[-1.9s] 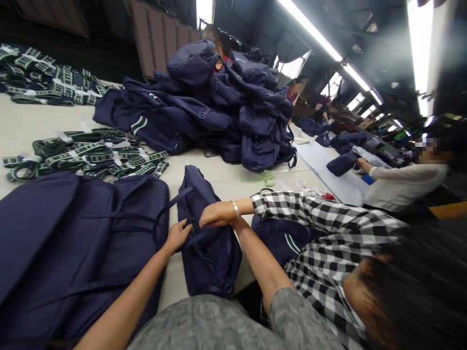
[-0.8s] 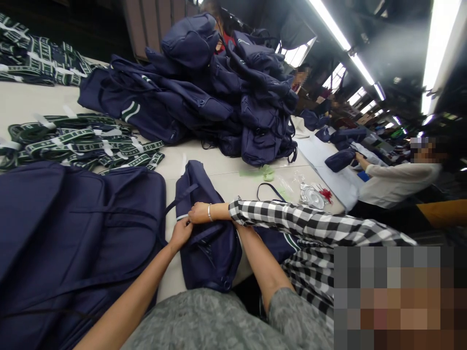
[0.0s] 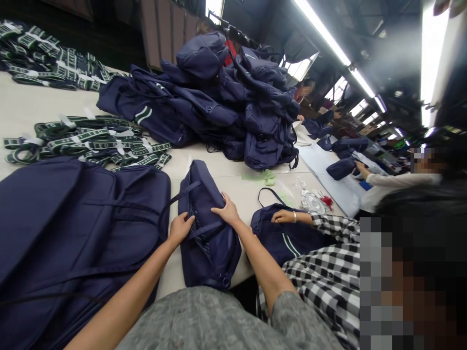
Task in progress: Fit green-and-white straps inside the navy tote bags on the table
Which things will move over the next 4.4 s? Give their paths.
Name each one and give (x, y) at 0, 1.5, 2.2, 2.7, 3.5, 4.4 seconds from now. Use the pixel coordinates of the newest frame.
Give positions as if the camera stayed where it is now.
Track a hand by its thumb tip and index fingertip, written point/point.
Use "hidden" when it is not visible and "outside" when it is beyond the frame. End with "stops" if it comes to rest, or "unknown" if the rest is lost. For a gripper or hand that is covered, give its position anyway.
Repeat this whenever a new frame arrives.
left hand: (194, 216)/(194, 220) (188, 218)/(184, 208) (206, 213)/(204, 211) (203, 212)/(205, 211) (200, 211)/(201, 211) (199, 214)/(200, 214)
right hand: (214, 209)/(219, 196) (205, 215)/(206, 214) (212, 205)/(220, 201) (211, 206)/(210, 205) (207, 206)/(208, 204) (208, 199)/(208, 200)

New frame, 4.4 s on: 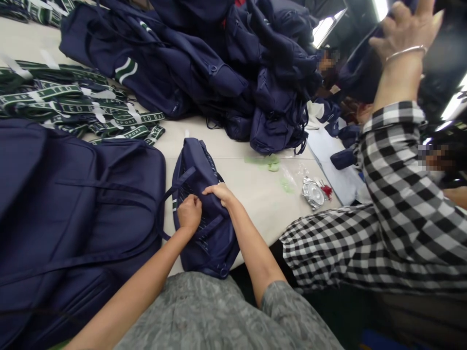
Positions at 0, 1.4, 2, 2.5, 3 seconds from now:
left hand: (198, 200)/(199, 200) (188, 203)/(188, 197) (194, 203)/(197, 196) (187, 201)/(187, 196) (188, 203)/(189, 196)

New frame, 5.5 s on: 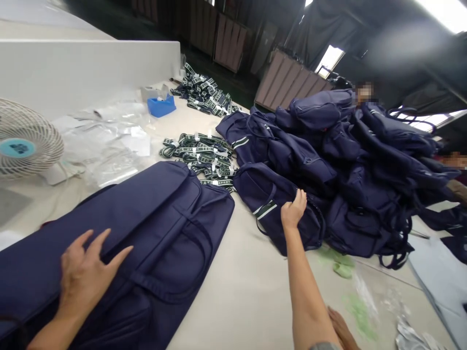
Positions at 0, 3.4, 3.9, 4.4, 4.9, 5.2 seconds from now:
navy tote bag with green-and-white stripe: (279, 206) (293, 239) stops
navy tote bag with green-and-white stripe: (113, 248) outside outside outside outside outside
left hand: (124, 245)/(108, 231) (268, 297)/(251, 274) (252, 307)/(243, 291) (272, 303)/(256, 280) unknown
right hand: (287, 205)/(294, 193) (267, 346)/(272, 319) (288, 347)/(277, 349) outside outside outside

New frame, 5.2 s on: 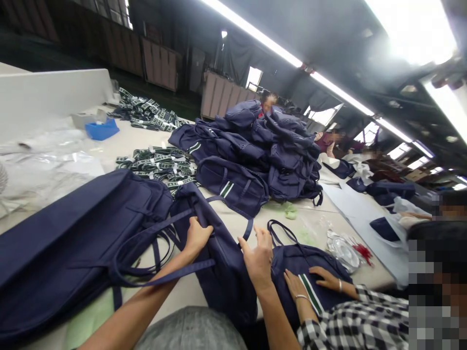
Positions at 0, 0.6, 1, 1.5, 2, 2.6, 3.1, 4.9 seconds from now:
navy tote bag with green-and-white stripe: (215, 253) (217, 257) (216, 254) (217, 249) (216, 236) (208, 217) (223, 234) (233, 242)
left hand: (210, 225)/(201, 219) (216, 229)/(210, 224) (217, 232)/(211, 225) (208, 219)/(207, 215) (210, 204)/(207, 202) (212, 205)/(208, 200) (230, 207)/(225, 197) (228, 229)/(227, 215)
right hand: (243, 236)/(252, 227) (213, 249)/(213, 237) (213, 241)/(213, 239) (219, 250)/(217, 253) (230, 266)/(225, 264) (236, 270)/(236, 281) (257, 261)/(253, 265) (249, 210)/(245, 212)

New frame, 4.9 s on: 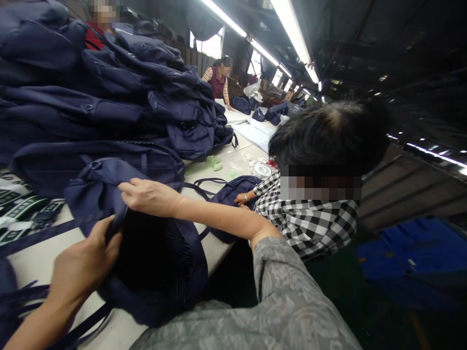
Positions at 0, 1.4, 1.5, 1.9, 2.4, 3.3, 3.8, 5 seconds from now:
navy tote bag with green-and-white stripe: (139, 241) (138, 244) (137, 247) (116, 258) (96, 264) (135, 261) (132, 260) (127, 254)
left hand: (123, 234)/(114, 219) (117, 232)/(121, 230) (95, 236)/(102, 237) (70, 243)/(61, 249) outside (122, 220)/(120, 214) (128, 218)/(124, 220) (133, 224)/(127, 220)
right hand: (131, 197)/(134, 202) (82, 148)/(92, 159) (92, 152)/(101, 160) (157, 223)/(159, 196) (177, 216)/(178, 217) (152, 228)/(143, 240) (151, 231)/(146, 238) (138, 244)/(143, 246)

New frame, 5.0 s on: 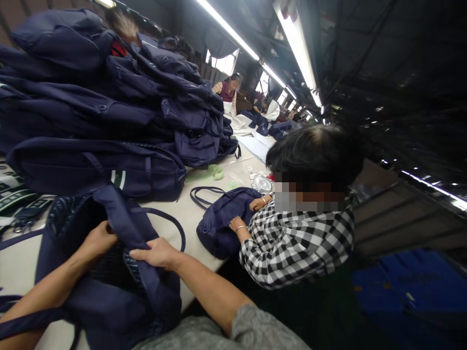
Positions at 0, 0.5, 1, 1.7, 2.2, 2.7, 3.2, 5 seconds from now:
navy tote bag with green-and-white stripe: (113, 267) (118, 256) (115, 265) (125, 273) (126, 276) (133, 268) (133, 271) hidden
left hand: (126, 232)/(119, 227) (122, 228)/(122, 226) (124, 226)/(124, 225) (138, 225)/(135, 223) (129, 227)/(131, 225) (146, 257)/(153, 253) (150, 231)/(142, 238) unknown
right hand: (127, 257)/(132, 260) (128, 256)/(133, 255) (128, 255)/(134, 257) (142, 244)/(143, 249) (137, 250)/(138, 255) (161, 225)/(163, 230) (157, 233)/(157, 233) (240, 193)/(239, 193)

